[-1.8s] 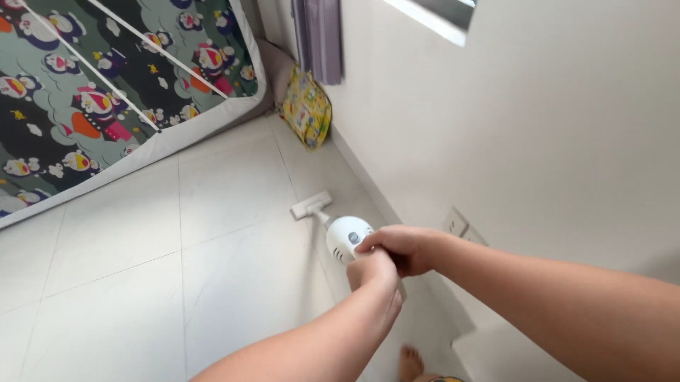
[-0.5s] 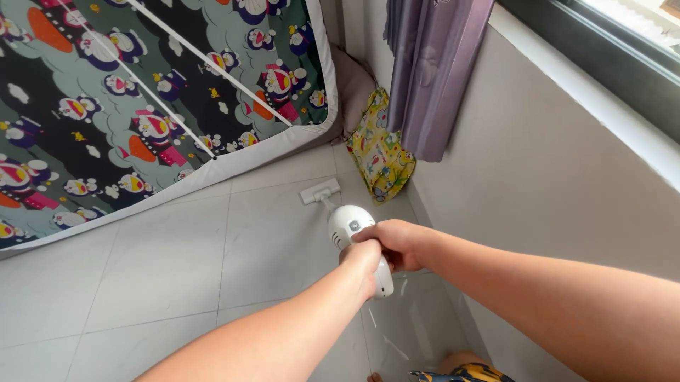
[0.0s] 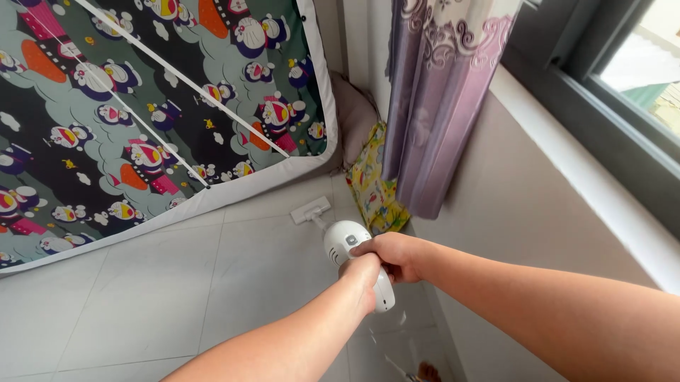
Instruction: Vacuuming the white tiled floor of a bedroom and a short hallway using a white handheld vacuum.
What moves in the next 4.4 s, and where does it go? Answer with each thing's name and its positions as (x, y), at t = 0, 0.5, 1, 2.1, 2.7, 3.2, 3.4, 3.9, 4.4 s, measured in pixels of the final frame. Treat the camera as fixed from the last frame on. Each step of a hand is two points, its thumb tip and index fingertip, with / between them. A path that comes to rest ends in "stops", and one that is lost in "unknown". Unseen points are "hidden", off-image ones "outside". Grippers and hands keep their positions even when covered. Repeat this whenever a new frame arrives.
white handheld stick vacuum: (344, 240) (338, 214) (348, 219) (385, 329) (399, 332) (362, 260) (359, 243) (354, 195) (352, 165)
left hand: (379, 258)/(374, 263) (367, 230)/(369, 235) (378, 237)/(380, 244) (418, 357)/(411, 352) (435, 353)/(421, 348) (396, 272)/(392, 275) (393, 255)/(396, 261) (387, 198)/(397, 204) (381, 165)/(386, 175)
right hand: (354, 249)/(357, 259) (343, 223)/(347, 234) (352, 229)/(356, 241) (392, 348)/(392, 353) (410, 350)/(411, 354) (374, 264)/(378, 271) (371, 244)/(376, 253) (370, 187)/(372, 200) (366, 156)/(369, 170)

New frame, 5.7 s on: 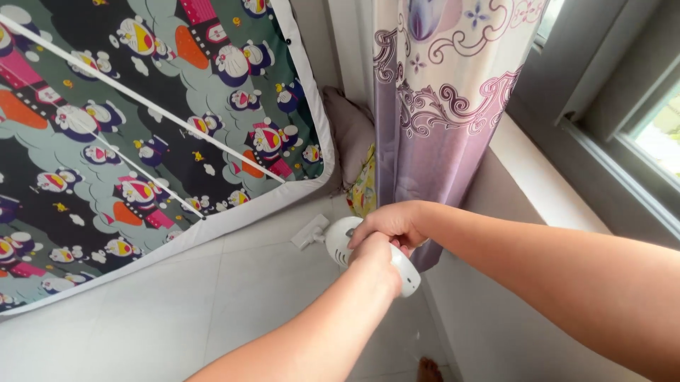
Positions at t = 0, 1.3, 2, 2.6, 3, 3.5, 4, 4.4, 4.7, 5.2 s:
white handheld stick vacuum: (342, 238) (332, 202) (301, 238) (285, 262) (307, 267) (336, 269) (311, 276) (305, 276) (307, 276) (310, 301)
left hand: (383, 229)/(388, 236) (366, 176)/(373, 185) (330, 224)/(337, 235) (317, 254)/(321, 263) (351, 262)/(358, 267) (383, 263)/(391, 268) (346, 272)/(349, 281) (337, 281)/(337, 289) (342, 287)/(348, 290) (349, 310)/(356, 314)
right hand: (351, 244)/(364, 247) (355, 185)/(357, 199) (308, 232)/(309, 252) (298, 257)/(298, 271) (321, 266)/(324, 278) (352, 268)/(355, 278) (324, 278)/(326, 287) (317, 278)/(319, 288) (318, 284)/(320, 293) (317, 310)/(324, 321)

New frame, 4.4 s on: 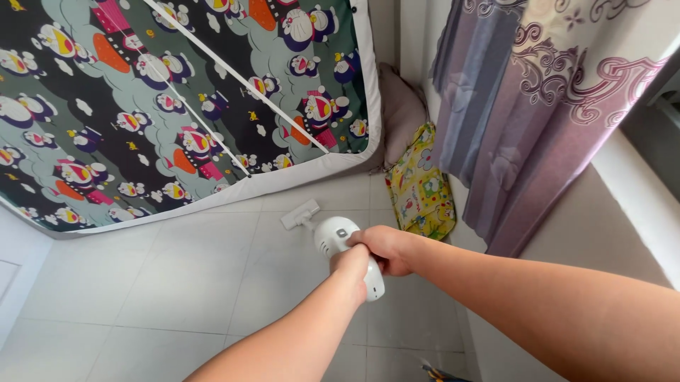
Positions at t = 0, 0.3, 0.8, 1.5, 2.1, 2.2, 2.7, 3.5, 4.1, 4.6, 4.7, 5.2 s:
white handheld stick vacuum: (336, 236) (338, 236) (339, 259) (300, 312) outside outside (137, 375) outside outside outside outside outside
left hand: (366, 245)/(365, 253) (371, 251)/(376, 255) (375, 273)/(382, 280) (320, 342)/(326, 348) outside outside outside (15, 379)/(45, 381) outside outside outside outside
right hand: (347, 239)/(348, 249) (348, 244)/(348, 254) (344, 268)/(350, 281) (293, 324)/(304, 342) outside outside outside outside outside outside outside outside

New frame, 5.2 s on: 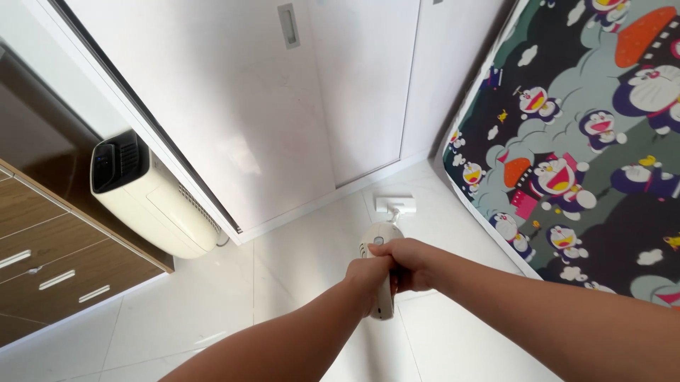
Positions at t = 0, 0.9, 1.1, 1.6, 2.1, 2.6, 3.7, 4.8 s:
white handheld stick vacuum: (380, 238) (317, 253) (305, 262) (259, 300) (182, 324) (82, 337) (185, 252) outside
left hand: (391, 261)/(391, 274) (319, 288)/(317, 296) (306, 298)/(303, 306) (255, 340)/(252, 348) (173, 361)/(175, 366) (66, 364)/(57, 380) (200, 256)/(208, 263) outside
right hand: (369, 243)/(373, 264) (303, 259)/(302, 276) (291, 267)/(289, 286) (245, 305)/(243, 324) (157, 329)/(160, 342) (56, 332)/(46, 352) (184, 220)/(186, 237) (1, 267)/outside

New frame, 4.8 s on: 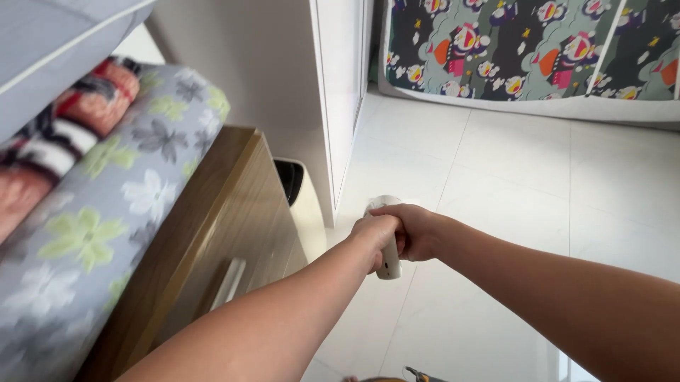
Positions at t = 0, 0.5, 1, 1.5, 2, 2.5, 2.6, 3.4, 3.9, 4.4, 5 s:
white handheld stick vacuum: (384, 210) (423, 286) (427, 364) outside outside outside outside outside outside outside outside
left hand: (399, 230)/(399, 232) (448, 315)/(446, 317) outside outside outside outside outside outside outside outside outside
right hand: (375, 209)/(377, 225) (412, 290)/(415, 306) (411, 372)/outside outside outside outside outside outside outside outside outside

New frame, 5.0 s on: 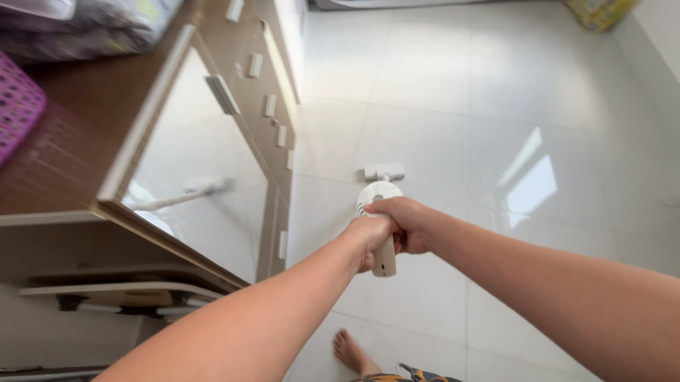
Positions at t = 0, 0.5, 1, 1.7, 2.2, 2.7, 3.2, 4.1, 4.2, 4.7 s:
white handheld stick vacuum: (379, 197) (523, 247) (570, 244) (638, 191) (670, 161) outside outside outside outside outside
left hand: (401, 227)/(399, 234) (542, 287)/(539, 298) (584, 286)/(577, 295) (640, 230)/(632, 233) outside/(671, 205) outside outside outside outside outside
right hand: (367, 206)/(368, 218) (507, 253)/(498, 264) (553, 246)/(539, 261) (620, 188)/(600, 205) (658, 161)/(635, 184) outside outside outside outside outside

